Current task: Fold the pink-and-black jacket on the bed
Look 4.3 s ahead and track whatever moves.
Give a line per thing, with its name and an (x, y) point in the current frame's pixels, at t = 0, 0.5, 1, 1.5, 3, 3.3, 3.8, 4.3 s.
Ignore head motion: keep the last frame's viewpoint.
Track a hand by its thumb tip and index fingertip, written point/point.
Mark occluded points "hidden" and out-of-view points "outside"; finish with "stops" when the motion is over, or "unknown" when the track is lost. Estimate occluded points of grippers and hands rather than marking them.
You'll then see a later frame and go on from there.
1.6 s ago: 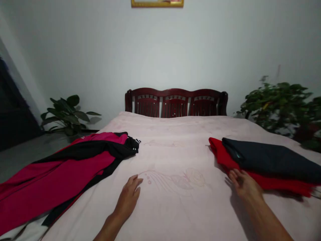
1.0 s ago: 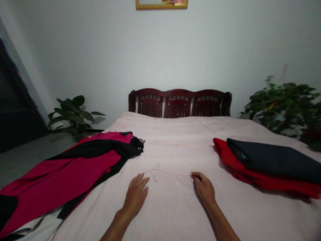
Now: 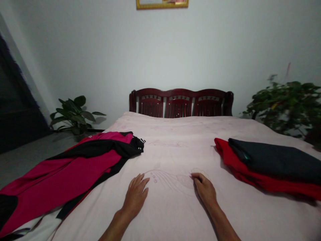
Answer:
pink-and-black jacket: (70, 174) (70, 174) (70, 174) (70, 174) (70, 174) (70, 174) (76, 170) (94, 171)
left hand: (144, 188)/(149, 179) (144, 188)/(149, 179) (144, 188)/(149, 179) (144, 188)/(149, 179) (144, 190)/(149, 180) (130, 174)/(134, 165) (92, 152)/(91, 149) (137, 165)/(142, 162)

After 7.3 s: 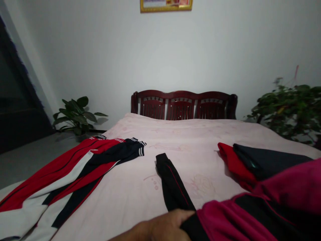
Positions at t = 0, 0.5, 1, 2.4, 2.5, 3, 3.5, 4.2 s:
pink-and-black jacket: (261, 211) (164, 174) (163, 174) (162, 169) (162, 168) (162, 169) (168, 193) (167, 188)
left hand: outside/(212, 237) (119, 163)/(119, 164) (106, 159)/(108, 158) (140, 192)/(146, 187) (139, 191)/(145, 188) (135, 191)/(141, 189) (137, 193)/(141, 192) (133, 164)/(134, 161)

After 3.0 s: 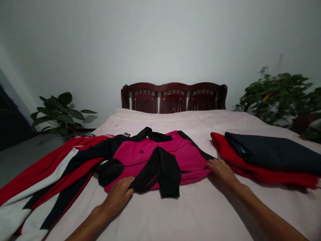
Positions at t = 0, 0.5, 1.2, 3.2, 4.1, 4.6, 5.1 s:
pink-and-black jacket: (158, 163) (165, 188) (164, 181) (163, 178) (164, 179) (163, 179) (161, 176)
left hand: (131, 189)/(138, 186) (132, 191)/(137, 190) (128, 160)/(129, 158) (123, 171)/(130, 169) unknown
right hand: (211, 170)/(206, 170) (208, 179)/(200, 169) (201, 146)/(202, 143) (201, 158)/(197, 156) (192, 142)/(189, 142) (203, 134)/(199, 133) (206, 125)/(207, 126)

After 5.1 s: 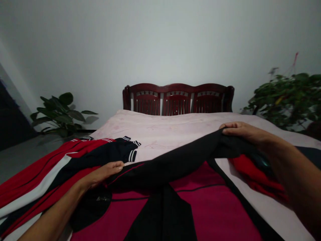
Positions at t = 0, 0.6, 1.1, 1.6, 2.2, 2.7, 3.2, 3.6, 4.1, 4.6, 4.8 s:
pink-and-black jacket: (166, 197) (166, 197) (166, 199) (164, 202) (164, 200) (164, 198) (165, 199) (165, 204) (166, 205) (164, 207) (164, 209)
left hand: (125, 167)/(122, 172) (129, 161)/(131, 163) (126, 168)/(127, 167) (129, 171)/(131, 172) (144, 171)/(139, 159) (153, 176)/(157, 175) (146, 189)/(151, 188) (144, 184)/(147, 182) (137, 165)/(136, 164) (129, 177)/(128, 176) (130, 175)/(134, 169)
right hand: (220, 132)/(221, 133) (191, 144)/(187, 138) (207, 169)/(202, 169) unknown

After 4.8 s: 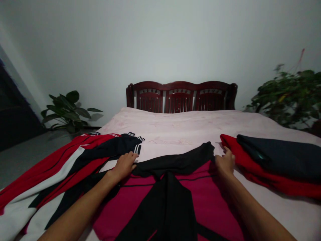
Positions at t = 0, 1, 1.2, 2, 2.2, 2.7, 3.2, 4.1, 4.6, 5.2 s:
pink-and-black jacket: (167, 194) (174, 203) (174, 205) (173, 195) (171, 192) (172, 194) (172, 194) (173, 195) (173, 194) (173, 192)
left hand: (136, 165)/(139, 160) (149, 199)/(143, 199) (142, 226)/(139, 229) (123, 216)/(129, 205) (130, 206)/(133, 201) (130, 204)/(131, 207) (129, 206)/(131, 191) (118, 204)/(120, 203) (115, 203)/(121, 190) (128, 196)/(129, 193)
right hand: (215, 155)/(221, 146) (204, 180)/(199, 176) (186, 209)/(182, 191) (225, 215)/(223, 211) (207, 193)/(207, 191) (194, 213)/(184, 195) (236, 187)/(230, 186) (243, 180)/(229, 170) (240, 199)/(235, 191) (234, 181)/(231, 173)

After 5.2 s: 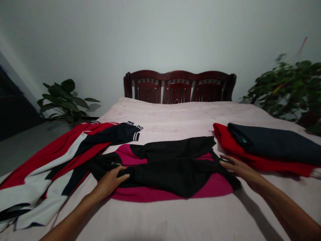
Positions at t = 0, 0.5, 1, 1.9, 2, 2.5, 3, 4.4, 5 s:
left hand: (129, 173)/(129, 171) (118, 164)/(117, 164) (108, 186)/(115, 189) (134, 153)/(137, 154) (133, 153)/(136, 154) (128, 155)/(130, 156) (129, 152)/(132, 151) (159, 158)/(162, 153) (160, 162)/(159, 153)
right hand: (219, 160)/(218, 155) (227, 145)/(227, 142) (236, 172)/(231, 171) (204, 138)/(206, 141) (204, 138)/(206, 141) (211, 141)/(213, 138) (148, 163)/(149, 157) (206, 139)/(209, 143) (209, 142)/(210, 138)

